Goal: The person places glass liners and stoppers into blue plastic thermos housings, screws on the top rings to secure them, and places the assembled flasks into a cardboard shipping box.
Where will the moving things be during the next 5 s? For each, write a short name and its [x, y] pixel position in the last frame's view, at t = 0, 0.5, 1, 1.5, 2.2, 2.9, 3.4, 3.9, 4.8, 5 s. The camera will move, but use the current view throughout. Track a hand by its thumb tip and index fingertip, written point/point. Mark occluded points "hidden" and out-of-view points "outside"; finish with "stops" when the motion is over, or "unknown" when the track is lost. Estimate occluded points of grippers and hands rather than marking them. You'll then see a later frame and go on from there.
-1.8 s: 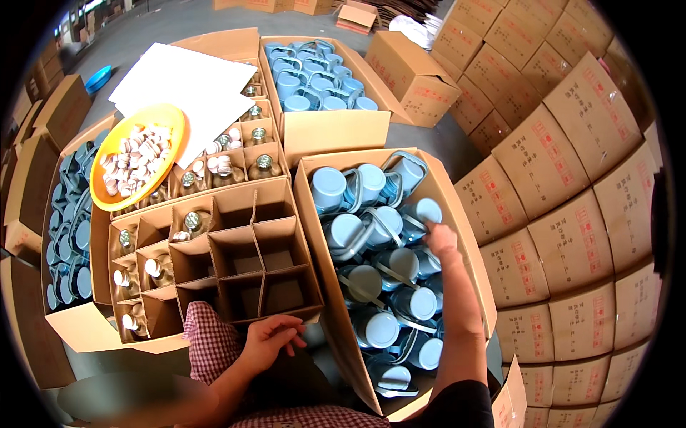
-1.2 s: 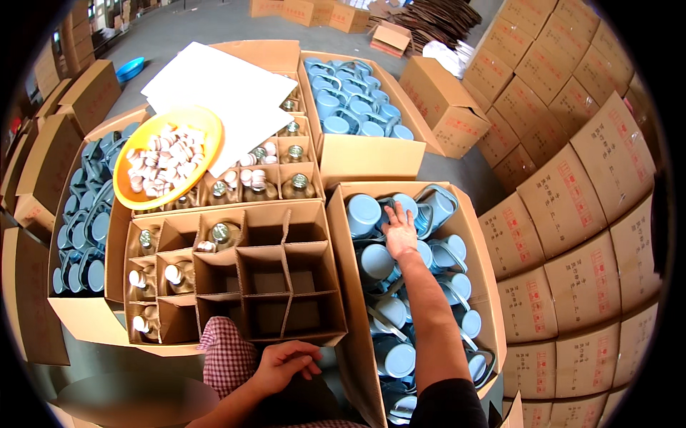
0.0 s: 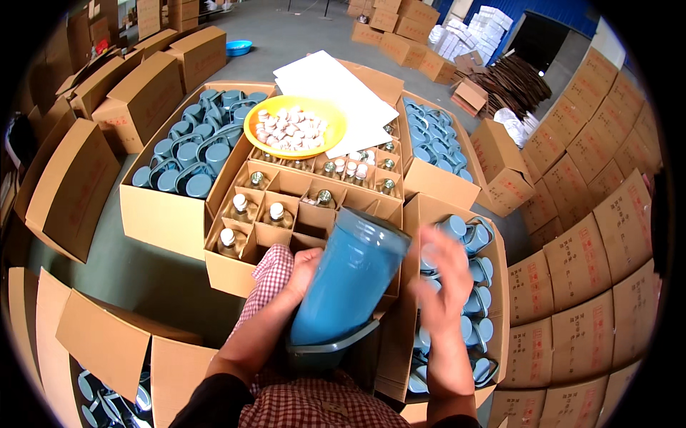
blue plastic thermos: [343, 289] [328, 289] [294, 239] [298, 198] [298, 198] [298, 198] [298, 198] [298, 198] [298, 198] [357, 267]
blue-grey screw ring: [373, 228] [351, 232] [301, 202] [308, 178] [311, 181] [309, 173] [289, 181] [279, 164] [359, 179] [375, 208]
silvery glass liner: [324, 199] [324, 199] [324, 199] [327, 199] hidden hidden [330, 145] [393, 160] [372, 215] hidden
left hand: [328, 254]/[335, 259] [315, 263]/[322, 264] [248, 204]/[267, 180] [302, 193]/[298, 177] [307, 189]/[299, 181] [303, 166]/[300, 169] [287, 188]/[304, 186] [335, 148]/[344, 141] [342, 192]/[343, 173] [356, 211]/[367, 201]
right hand: [408, 276]/[419, 243] [400, 205]/[384, 171] [343, 175]/[304, 191] [310, 207]/[314, 207] [321, 201]/[322, 198] [317, 206]/[325, 196] [340, 157]/[336, 120] [459, 139]/[434, 112] [424, 180]/[404, 174] [431, 216]/[404, 212]

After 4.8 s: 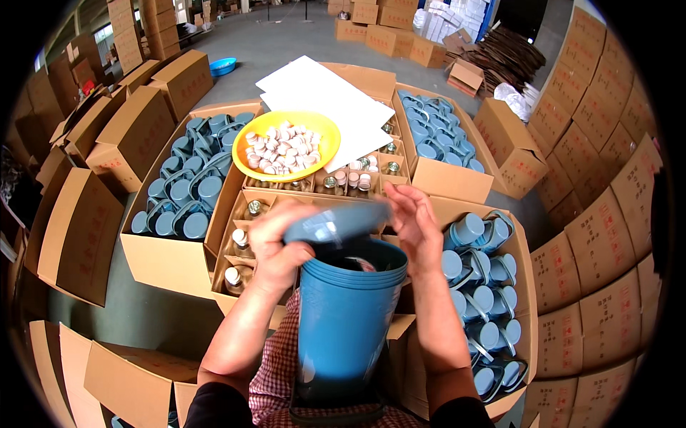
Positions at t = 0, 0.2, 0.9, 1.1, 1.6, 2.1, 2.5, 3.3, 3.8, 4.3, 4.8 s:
blue plastic thermos: [345, 326] [352, 319] [352, 324] [356, 327] [366, 394] [305, 347] [324, 364] [317, 330] [316, 329] [335, 330] [342, 332]
blue-grey screw ring: [337, 223] [362, 253] [358, 259] [363, 263] [383, 353] [295, 273] [338, 309] [325, 257] [326, 262] [364, 268] [375, 269]
left hand: [316, 246]/[318, 215] [334, 271]/[350, 248] [340, 308]/[342, 258] [344, 283]/[356, 254] [384, 349]/[400, 340] [310, 247]/[306, 242] [328, 313]/[354, 310] [305, 303]/[310, 249] [298, 271]/[307, 252] [376, 282]/[367, 256] [381, 277]/[376, 257]
right hand: [419, 202]/[395, 195] [431, 249]/[400, 243] [392, 264]/[392, 256] [404, 269]/[396, 260] [487, 283]/[443, 319] [339, 229]/[339, 259] [426, 252]/[403, 290] [372, 238]/[368, 249] [359, 245]/[364, 252] [394, 229]/[358, 250] [408, 227]/[361, 229]

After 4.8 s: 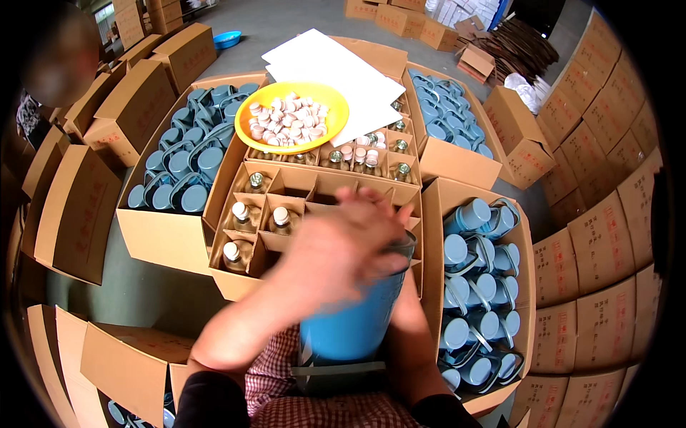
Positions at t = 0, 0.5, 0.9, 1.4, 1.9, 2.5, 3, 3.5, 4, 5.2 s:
blue plastic thermos: [348, 319] [347, 318] [347, 316] [346, 313] [344, 318] [335, 305] [362, 308] [324, 297] [480, 233] [474, 211]
blue-grey screw ring: [383, 249] [383, 248] [383, 248] [385, 249] [353, 239] [363, 249] [385, 240] [279, 207] [443, 161] hidden
left hand: [392, 259]/[386, 237] [381, 272]/[378, 248] [387, 271]/[370, 256] [388, 272]/[386, 252] [399, 265]/[388, 248] [352, 266]/[325, 252] [328, 292]/[342, 297] [270, 287]/[285, 282] [438, 236]/[436, 234] [387, 307]/[393, 305]
right hand: [417, 206]/[368, 206] [430, 220]/[362, 203] [431, 217]/[358, 200] [440, 209]/[364, 212] [402, 198]/[366, 207] [383, 215]/[374, 234] [463, 265]/[448, 238] [386, 397]/[386, 390] [533, 306]/[539, 298] [481, 235]/[486, 220]

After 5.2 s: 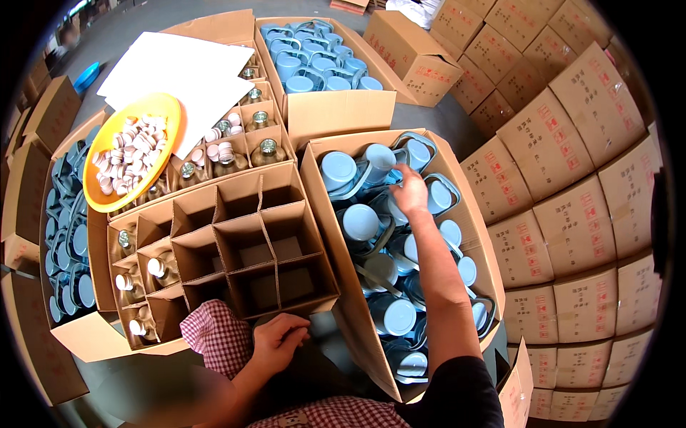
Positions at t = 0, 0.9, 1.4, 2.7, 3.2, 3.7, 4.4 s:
blue plastic thermos: [404, 251] [404, 251] [404, 251] [407, 244] [448, 236] [296, 238] [253, 335]
blue-grey screw ring: hidden hidden hidden hidden hidden [107, 239] [205, 250]
left hand: [302, 330]/[307, 325] [297, 330]/[303, 326] [301, 330]/[306, 327] [306, 331]/[309, 327] [314, 329]/[315, 326] [246, 280]/[259, 266] [218, 332]/[232, 321]
right hand: [396, 188]/[396, 169] [374, 209]/[368, 204] [392, 212]/[402, 210] [402, 259]/[405, 247] [481, 229]/[488, 231] [496, 305]/[481, 322] [185, 391]/[146, 359]

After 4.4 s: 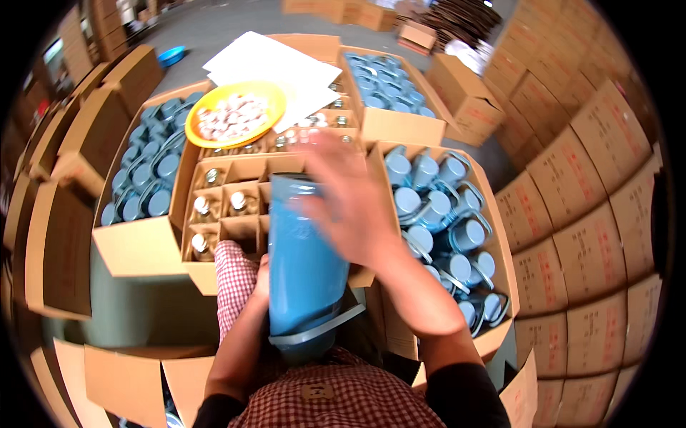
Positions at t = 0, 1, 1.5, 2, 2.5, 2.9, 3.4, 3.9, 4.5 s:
blue plastic thermos: [307, 267] [289, 251] [306, 270] [306, 270] [306, 270] [306, 270] [306, 270] [312, 279] [298, 281]
blue-grey screw ring: [297, 184] [243, 180] [200, 192] [195, 212] [176, 187] [197, 142] [259, 155] [287, 173] [290, 189]
silvery glass liner: [241, 203] [241, 203] [238, 184] [234, 156] [291, 122] [285, 189] [274, 180] hidden hidden
left hand: [282, 252]/[296, 247] [215, 202]/[222, 173] [173, 192]/[183, 184] [202, 206]/[220, 193] [212, 159]/[238, 136] [193, 146]/[218, 135] [236, 174]/[239, 147] [268, 221]/[273, 179] [279, 219]/[267, 190]
right hand: [301, 196]/[303, 154] [266, 148]/[244, 158] [239, 213]/[237, 203] [227, 140]/[205, 108] [347, 63]/[311, 59] [306, 190]/[285, 179] [343, 122]/[318, 128] [356, 182]/[329, 172] [344, 151]/[312, 171]

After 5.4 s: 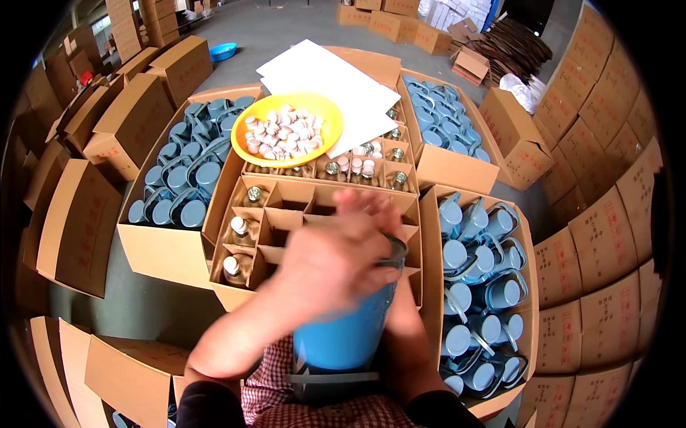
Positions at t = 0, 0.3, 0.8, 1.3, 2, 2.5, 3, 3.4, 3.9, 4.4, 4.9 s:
blue plastic thermos: [343, 324] [343, 314] [352, 335] [357, 333] [337, 305] [342, 277] [503, 319] [500, 293] [485, 270] [512, 293] [490, 287]
blue-grey screw ring: [375, 251] [349, 255] [329, 242] [330, 242] [353, 241] [361, 212] [500, 291] hidden hidden hidden hidden
left hand: [382, 273]/[376, 250] [330, 266]/[326, 249] [395, 263]/[380, 253] [391, 260]/[373, 260] [309, 304]/[321, 304] [327, 286]/[342, 281] [385, 315]/[392, 319] [373, 316]/[378, 317] [364, 314]/[371, 315] stops
right hand: [400, 208]/[369, 200] [422, 225]/[367, 217] [404, 201]/[366, 207] [395, 205]/[367, 214] [450, 327]/[434, 280] [404, 416]/[420, 409] [552, 360]/[545, 368] [544, 288]/[546, 300] [506, 240]/[515, 236] [572, 274]/[568, 293] [516, 276]/[520, 275]

